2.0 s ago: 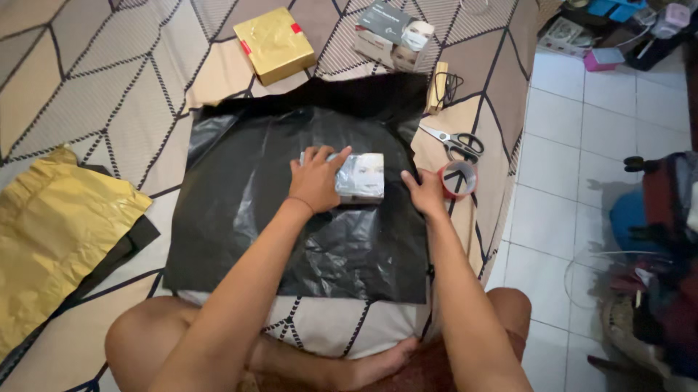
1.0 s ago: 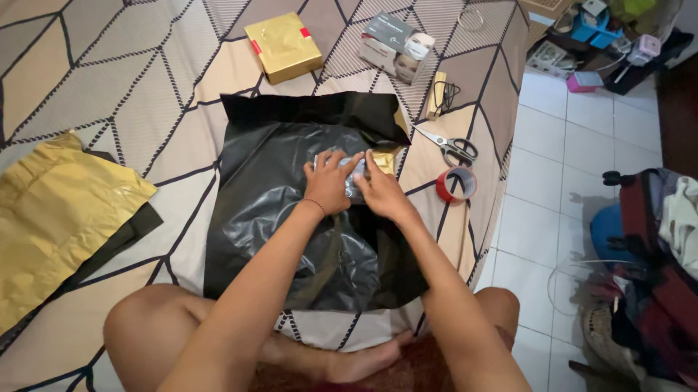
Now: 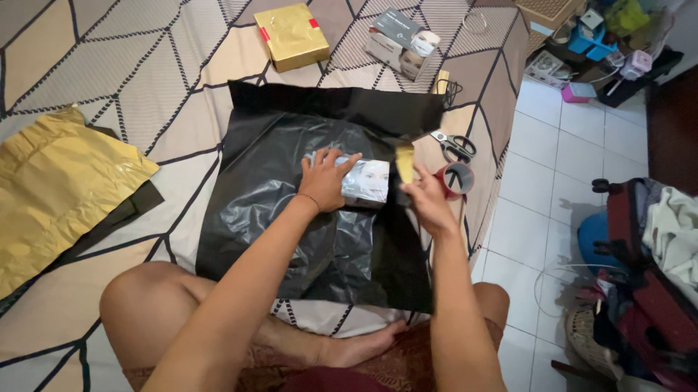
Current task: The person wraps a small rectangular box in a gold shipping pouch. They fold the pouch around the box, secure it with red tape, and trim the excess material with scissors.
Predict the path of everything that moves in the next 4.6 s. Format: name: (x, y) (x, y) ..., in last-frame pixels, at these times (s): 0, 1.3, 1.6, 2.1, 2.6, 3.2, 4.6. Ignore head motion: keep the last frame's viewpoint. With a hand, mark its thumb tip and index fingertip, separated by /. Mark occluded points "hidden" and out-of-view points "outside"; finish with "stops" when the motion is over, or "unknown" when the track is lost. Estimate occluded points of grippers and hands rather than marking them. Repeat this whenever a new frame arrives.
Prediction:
small rectangular box in clear plastic wrap: (351, 181) (336, 176) (335, 180) (337, 179) (344, 187) (336, 196) (345, 204)
gold shipping pouch with black inner side: (320, 196) (306, 194) (306, 201) (296, 198) (303, 190) (303, 180) (329, 179)
left hand: (342, 194)/(359, 156) (369, 197)/(357, 161) (367, 206)/(354, 160) (362, 210)/(361, 166) (347, 233)/(377, 195) (340, 224)/(372, 207) (319, 218)/(342, 166)
right hand: (404, 187)/(410, 162) (396, 79)/(400, 89) (347, 87)/(351, 92) (400, 97)/(391, 91) (409, 164)/(389, 156) (409, 206)/(377, 189) (391, 260)/(388, 246)

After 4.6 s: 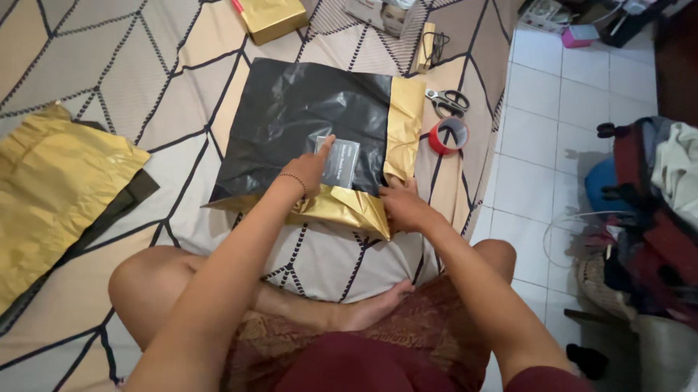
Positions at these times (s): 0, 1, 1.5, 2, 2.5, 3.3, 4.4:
gold shipping pouch with black inner side: (318, 147) (339, 151) (335, 151) (334, 153) (332, 149) (330, 143) (325, 157)
left hand: (311, 187)/(331, 133) (310, 194)/(325, 140) (319, 206)/(325, 145) (295, 223)/(315, 169) (231, 191)/(231, 191) (215, 165)/(219, 182) (340, 188)/(330, 142)
right hand: (387, 225)/(383, 211) (444, 196)/(443, 196) (453, 187)/(469, 179) (321, 238)/(322, 186) (320, 219)/(322, 167) (329, 179)/(341, 135) (359, 197)/(368, 159)

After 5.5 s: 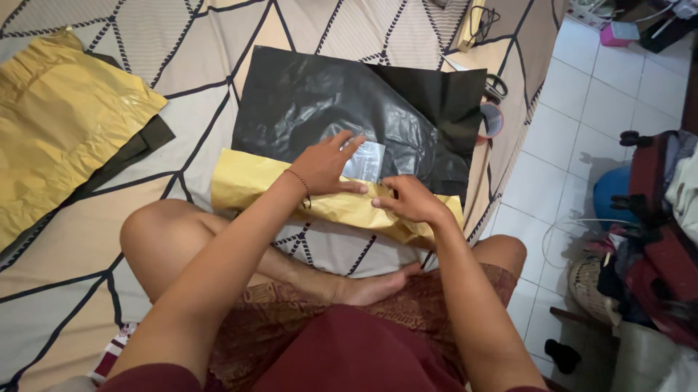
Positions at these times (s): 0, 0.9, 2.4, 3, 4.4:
small rectangular box in clear plastic wrap: (361, 170) (354, 172) (343, 173) (354, 169) (366, 116)
gold shipping pouch with black inner side: (351, 147) (345, 150) (354, 157) (354, 176) (333, 142)
left hand: (364, 191)/(362, 138) (352, 179)/(353, 139) (312, 222)/(306, 206) (270, 106)/(255, 107) (359, 139)/(345, 93)
right hand: (373, 203)/(387, 197) (365, 191)/(378, 166) (368, 192)/(366, 140) (372, 197)/(377, 144) (377, 153)/(381, 83)

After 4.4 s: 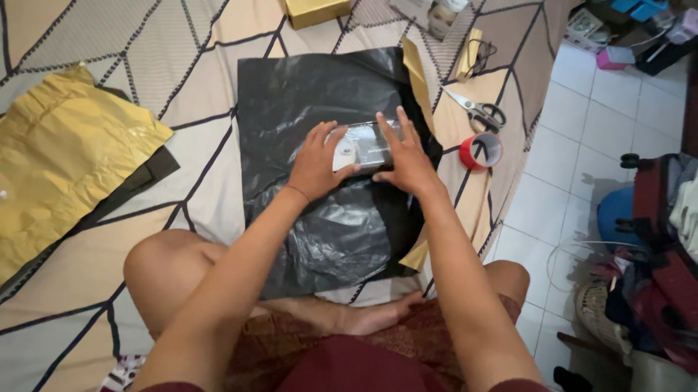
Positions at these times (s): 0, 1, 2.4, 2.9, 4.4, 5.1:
small rectangular box in clear plastic wrap: (364, 147) (363, 148) (359, 150) (359, 153) (353, 166) (366, 170)
gold shipping pouch with black inner side: (333, 172) (328, 167) (332, 165) (334, 166) (343, 180) (352, 185)
left hand: (357, 169)/(343, 126) (351, 168)/(347, 133) (370, 168)/(358, 161) (369, 171)/(356, 151) (363, 175)/(326, 129) (374, 181)/(341, 130)
right hand: (376, 182)/(378, 115) (367, 148)/(366, 124) (423, 171)/(420, 169) (390, 164)/(417, 151) (452, 170)/(460, 171) (463, 172)/(460, 179)

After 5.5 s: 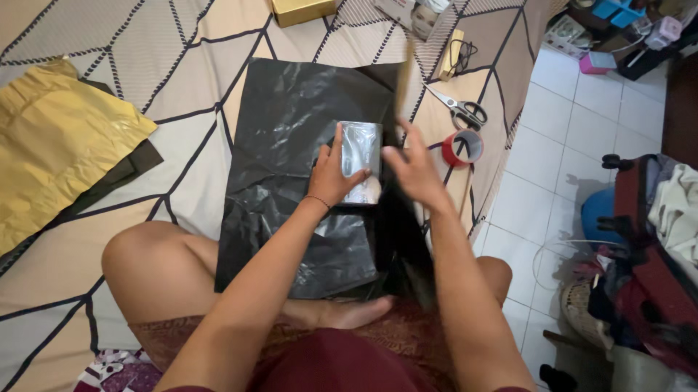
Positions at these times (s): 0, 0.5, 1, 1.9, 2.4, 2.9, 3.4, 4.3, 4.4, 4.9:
small rectangular box in clear plastic wrap: (359, 163) (354, 164) hidden hidden hidden hidden hidden (356, 156) (353, 187) (347, 192)
gold shipping pouch with black inner side: (327, 181) (313, 178) (317, 176) (321, 124) (341, 129) (342, 140) (334, 159) (334, 129) stops
left hand: (367, 175)/(335, 122) (340, 156)/(343, 138) (349, 176)/(336, 177) (329, 129)/(336, 116) (359, 142)/(353, 139) (362, 156)/(351, 156) (361, 169)/(350, 175) (204, 126)/(212, 136) (214, 130)/(212, 137) (220, 124)/(191, 96)
right hand: (388, 152)/(398, 121) (331, 146)/(349, 117) (367, 131)/(358, 129) (456, 152)/(472, 144) (441, 180)/(447, 171) (459, 215)/(459, 211) (345, 233)/(358, 190) (363, 184)/(363, 166) (346, 218)/(355, 192) (362, 219)/(362, 195)

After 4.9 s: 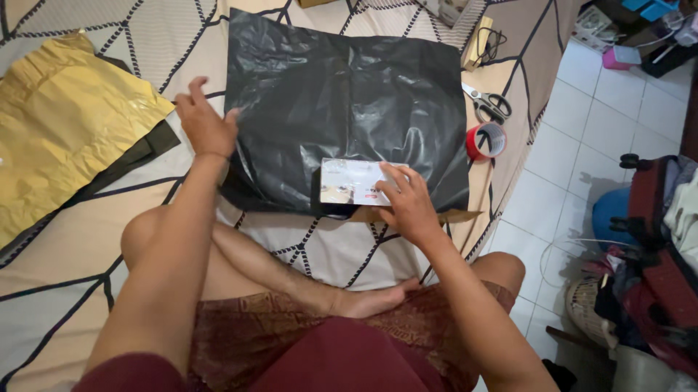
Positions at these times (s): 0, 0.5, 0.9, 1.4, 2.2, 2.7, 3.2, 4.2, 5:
small rectangular box in clear plastic wrap: (362, 183) (361, 171) (356, 168) (357, 162) (356, 160) (360, 159) (358, 164) (352, 163) (352, 163)
roll of red tape: (485, 142) (485, 142) (485, 142) (485, 142) (485, 142) (485, 142) (489, 141) (372, 160) (388, 161)
left hand: (235, 111)/(207, 81) (332, 191)/(339, 143) (333, 191)/(341, 144) (323, 187)/(313, 179) (321, 165)/(304, 165) (377, 171)/(370, 145) (380, 160)/(364, 156) (361, 155)/(355, 138) (384, 186)/(380, 137)
right hand: (376, 211)/(378, 186) (380, 218)/(386, 180) (389, 216)/(391, 209) (393, 184)/(402, 182) (390, 172)/(407, 177) (391, 169)/(405, 173) (461, 134)/(467, 139) (369, 181)/(374, 179) (382, 178)/(395, 145)

